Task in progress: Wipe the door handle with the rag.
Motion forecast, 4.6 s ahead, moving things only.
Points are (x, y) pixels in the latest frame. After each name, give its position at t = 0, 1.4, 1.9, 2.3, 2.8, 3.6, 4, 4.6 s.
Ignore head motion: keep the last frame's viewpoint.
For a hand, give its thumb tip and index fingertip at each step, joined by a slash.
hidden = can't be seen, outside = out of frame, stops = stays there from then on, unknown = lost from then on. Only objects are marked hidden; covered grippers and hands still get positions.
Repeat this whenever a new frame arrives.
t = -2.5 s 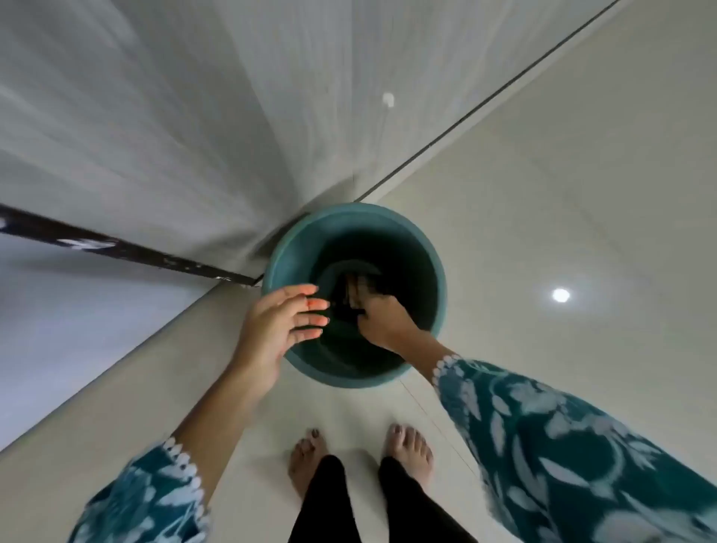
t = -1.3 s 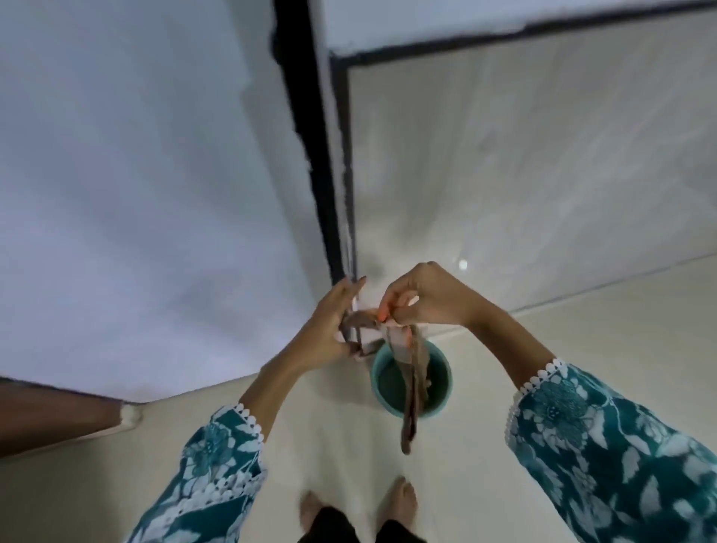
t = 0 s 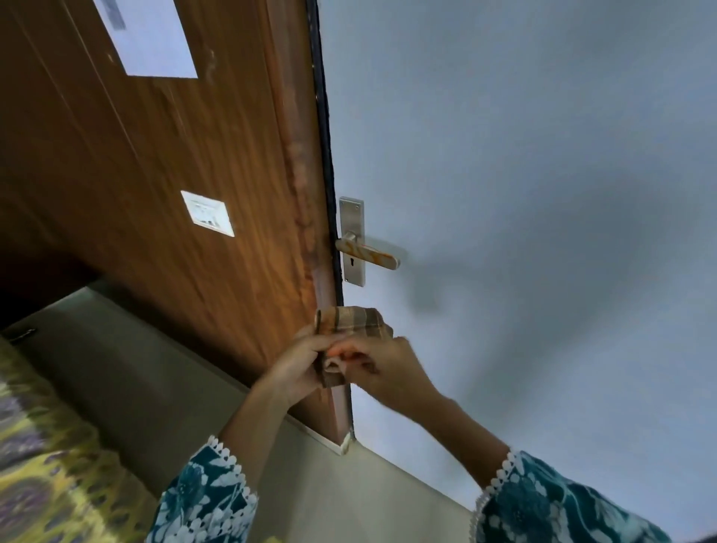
brown plaid rag: (350, 336) (328, 265) (341, 263) (344, 235) (365, 249) (386, 256) (359, 244) (371, 246)
left hand: (346, 334)/(359, 331) (332, 252)/(333, 249) (316, 245)/(350, 266) (279, 208)/(292, 205) (301, 190)/(288, 155) (307, 198)/(288, 162) stops
right hand: (342, 356)/(334, 349) (337, 244)/(357, 227) (321, 265)/(356, 238) (345, 242)/(345, 222) (358, 260)/(352, 239) (389, 273)/(376, 250) (338, 248)/(330, 239) (357, 252)/(348, 243)

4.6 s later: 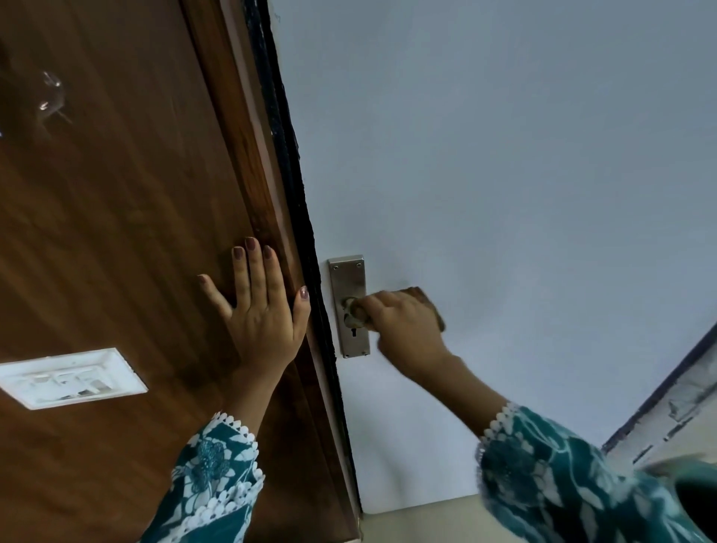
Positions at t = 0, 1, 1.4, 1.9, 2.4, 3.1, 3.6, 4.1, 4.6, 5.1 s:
brown plaid rag: (406, 305) (437, 342) (430, 342) (408, 356) (369, 360) (341, 362) (339, 381) (422, 336) (337, 337) (400, 325)
left hand: (299, 282)/(266, 246) (302, 286)/(267, 249) (301, 286)/(268, 249) (301, 286)/(268, 249) (300, 298)/(272, 256) (302, 308)/(274, 265) stops
right hand: (393, 320)/(366, 314) (444, 318)/(437, 303) (446, 324)/(435, 308) (427, 334)/(409, 321) (386, 341)/(375, 328) (350, 350)/(335, 337) (350, 357)/(338, 351) (412, 336)/(423, 313) (338, 339)/(338, 329) (392, 332)/(396, 314)

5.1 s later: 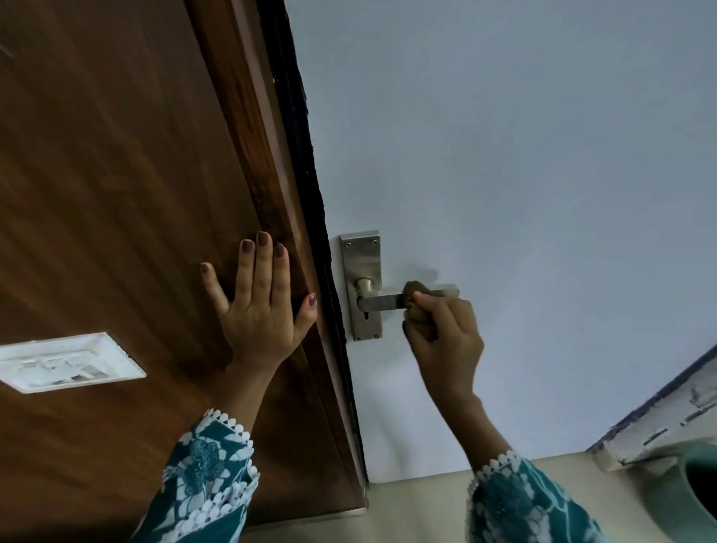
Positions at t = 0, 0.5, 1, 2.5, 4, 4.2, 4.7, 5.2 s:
brown plaid rag: (419, 309) (389, 317) (409, 308) (392, 298) (414, 293) (439, 293) (405, 319) (372, 358)
left hand: (311, 290)/(278, 243) (310, 289)/(278, 246) (310, 289)/(278, 242) (279, 272)/(286, 254) (302, 234)/(249, 191) (303, 234)/(250, 190) (299, 235)/(248, 192) (304, 239)/(255, 196)
right hand: (409, 316)/(416, 298) (397, 320)/(394, 311) (404, 308)/(407, 297) (390, 331)/(389, 313) (395, 302)/(401, 277) (431, 302)/(433, 276) (426, 305)/(412, 298) (377, 334)/(368, 330)

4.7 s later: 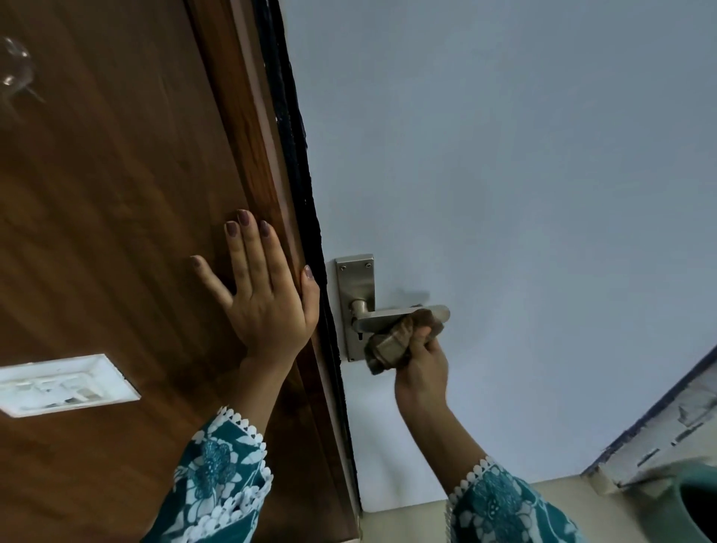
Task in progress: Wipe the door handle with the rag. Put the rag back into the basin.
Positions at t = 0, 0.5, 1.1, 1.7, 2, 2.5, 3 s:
brown plaid rag: (399, 340) (367, 379) (598, 373) outside outside outside outside
left hand: (298, 259)/(252, 221) (302, 263)/(258, 224) (605, 356)/(612, 353) outside outside outside outside
right hand: (419, 326)/(405, 320) (372, 355)/(362, 351) (604, 338)/(582, 343) outside outside outside outside

